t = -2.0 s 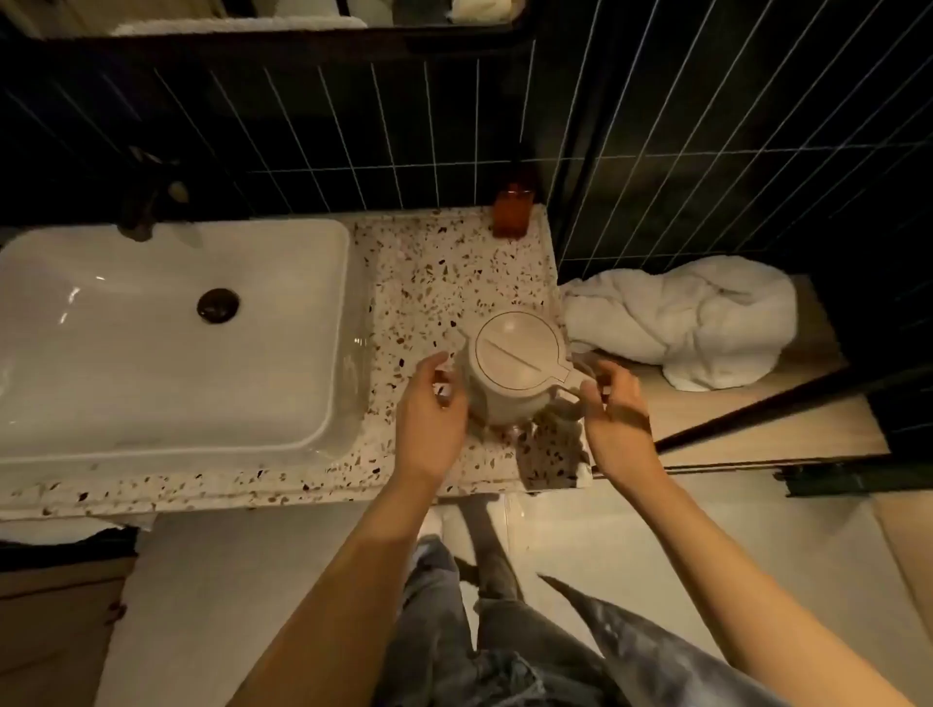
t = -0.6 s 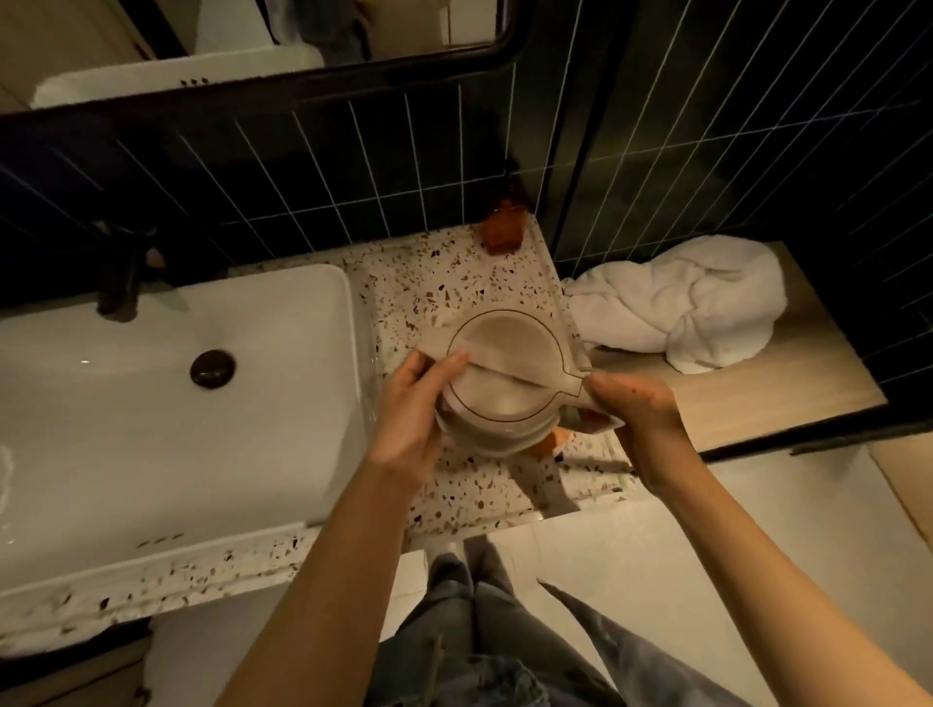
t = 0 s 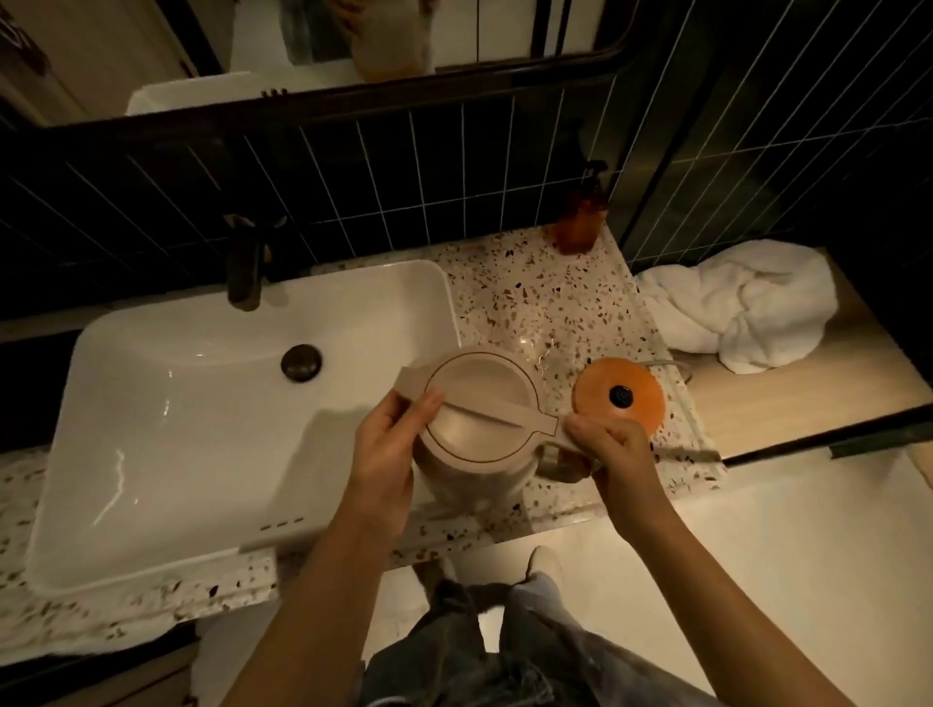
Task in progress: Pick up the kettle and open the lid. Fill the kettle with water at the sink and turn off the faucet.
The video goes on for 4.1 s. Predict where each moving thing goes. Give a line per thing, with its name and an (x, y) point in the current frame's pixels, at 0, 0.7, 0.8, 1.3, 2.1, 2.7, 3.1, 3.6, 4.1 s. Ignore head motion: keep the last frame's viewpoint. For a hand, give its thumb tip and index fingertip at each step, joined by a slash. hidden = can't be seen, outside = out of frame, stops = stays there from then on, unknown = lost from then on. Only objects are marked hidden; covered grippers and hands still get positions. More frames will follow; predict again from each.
beige electric kettle with hinged lid: (480, 426) (446, 428) (444, 428) (442, 423) (456, 424) (438, 424) (340, 409) (263, 383) (259, 345)
left hand: (438, 396)/(438, 371) (403, 387)/(409, 374) (401, 388)/(408, 373) (410, 366)/(408, 336) (464, 369)/(480, 332) (389, 384)/(404, 379) (283, 382)/(298, 367) (233, 337)/(246, 339) (232, 316)/(243, 314)
right hand: (567, 421)/(573, 465) (536, 450)/(543, 487) (536, 445)/(542, 484) (534, 436)/(544, 478) (530, 434)/(543, 479) (529, 425)/(534, 470) (411, 371)/(430, 418) (326, 332)/(322, 360) (317, 302)/(312, 329)

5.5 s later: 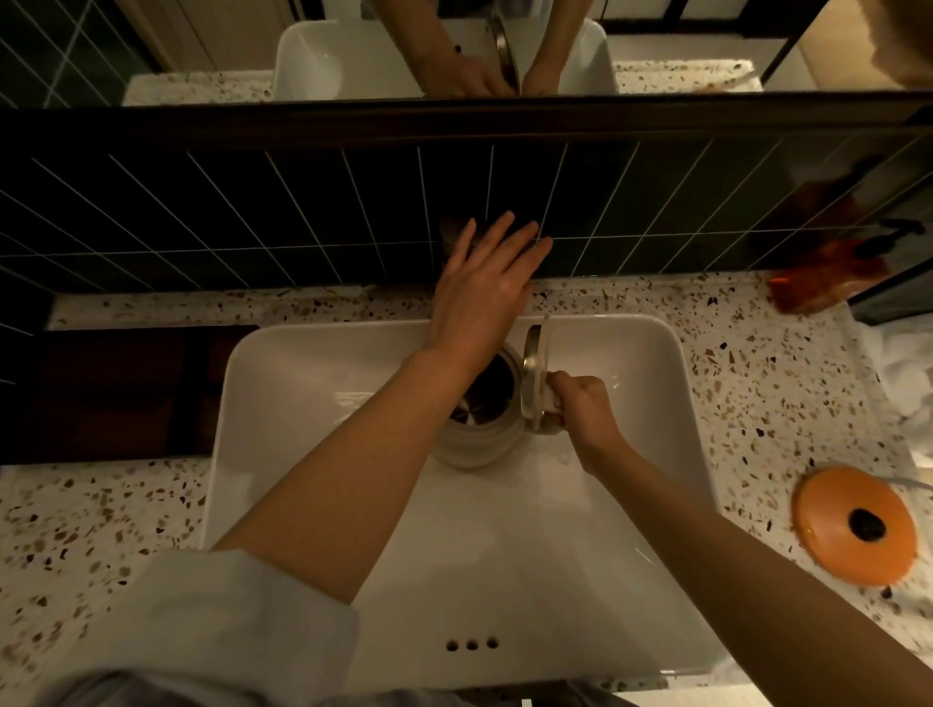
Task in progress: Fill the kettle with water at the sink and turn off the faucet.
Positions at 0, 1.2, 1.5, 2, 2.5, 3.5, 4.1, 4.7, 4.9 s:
left hand: (526, 282)/(540, 237) (421, 329)/(408, 293) (423, 367)/(416, 354) (424, 367)/(438, 366) (421, 366)/(432, 367) stops

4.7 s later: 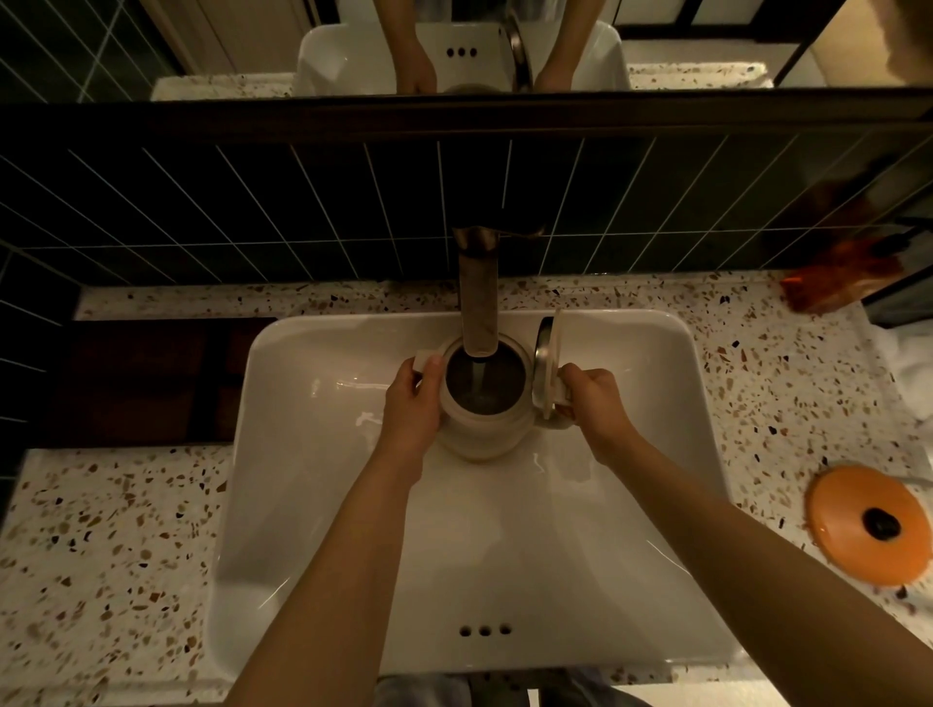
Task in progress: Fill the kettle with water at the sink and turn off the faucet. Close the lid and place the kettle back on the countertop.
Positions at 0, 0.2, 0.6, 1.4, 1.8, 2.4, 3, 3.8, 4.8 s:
beige electric kettle with hinged lid: (485, 396) (485, 396) (485, 397) (485, 396) (484, 397) (484, 397) (486, 398) (671, 514) (841, 633)
left hand: (434, 352)/(444, 355) (435, 352)/(444, 355) (436, 352)/(446, 356) (468, 267)/(473, 216) (514, 267)/(536, 209) (470, 274)/(464, 222) (426, 348)/(460, 357) (640, 477)/(620, 447) (870, 615)/(775, 518)
right hand: (562, 372)/(567, 397) (562, 372)/(569, 398) (561, 373)/(568, 399) (563, 372)/(563, 397) (561, 371)/(557, 393) (562, 373)/(562, 398) (562, 385)/(549, 402) (782, 500)/(752, 537) outside

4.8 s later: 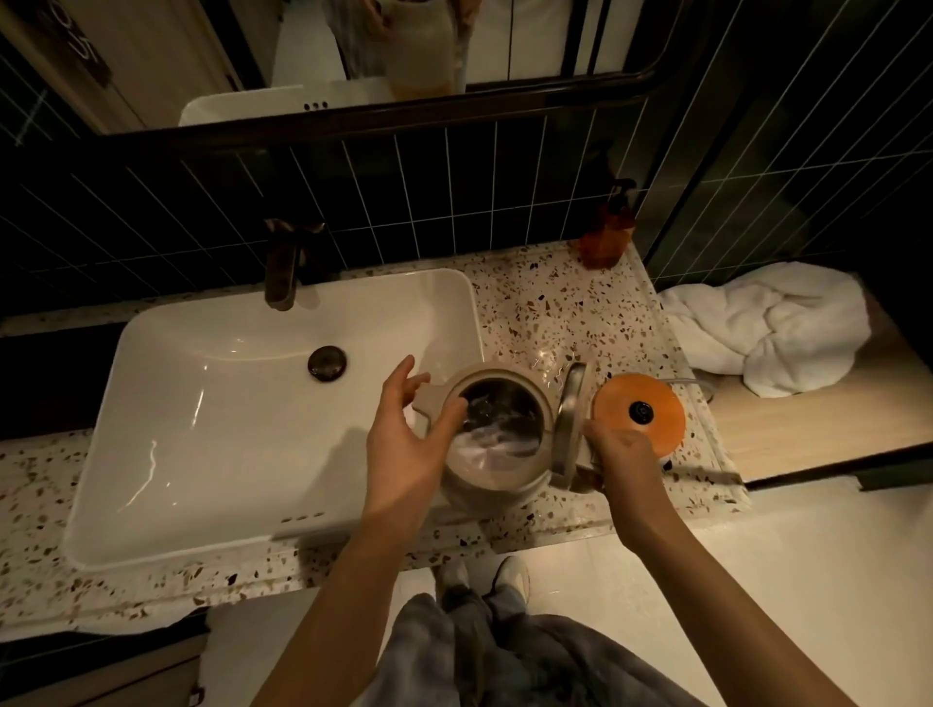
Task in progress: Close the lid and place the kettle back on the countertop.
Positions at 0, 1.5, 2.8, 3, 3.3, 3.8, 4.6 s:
beige electric kettle with hinged lid: (494, 437) (504, 439) (662, 400) (680, 390) (679, 389) (687, 391) (684, 379)
left hand: (460, 397)/(415, 352) (459, 403)/(449, 345) (638, 372)/(599, 365) (645, 373)/(616, 366) (644, 371)/(622, 372) (660, 377)/(633, 370) (657, 363)/(631, 363)
right hand: (575, 419)/(578, 460) (574, 426)/(581, 461) (731, 380)/(742, 408) (744, 370)/(788, 399) (740, 369)/(779, 395) (748, 373)/(762, 400) (748, 361)/(780, 385)

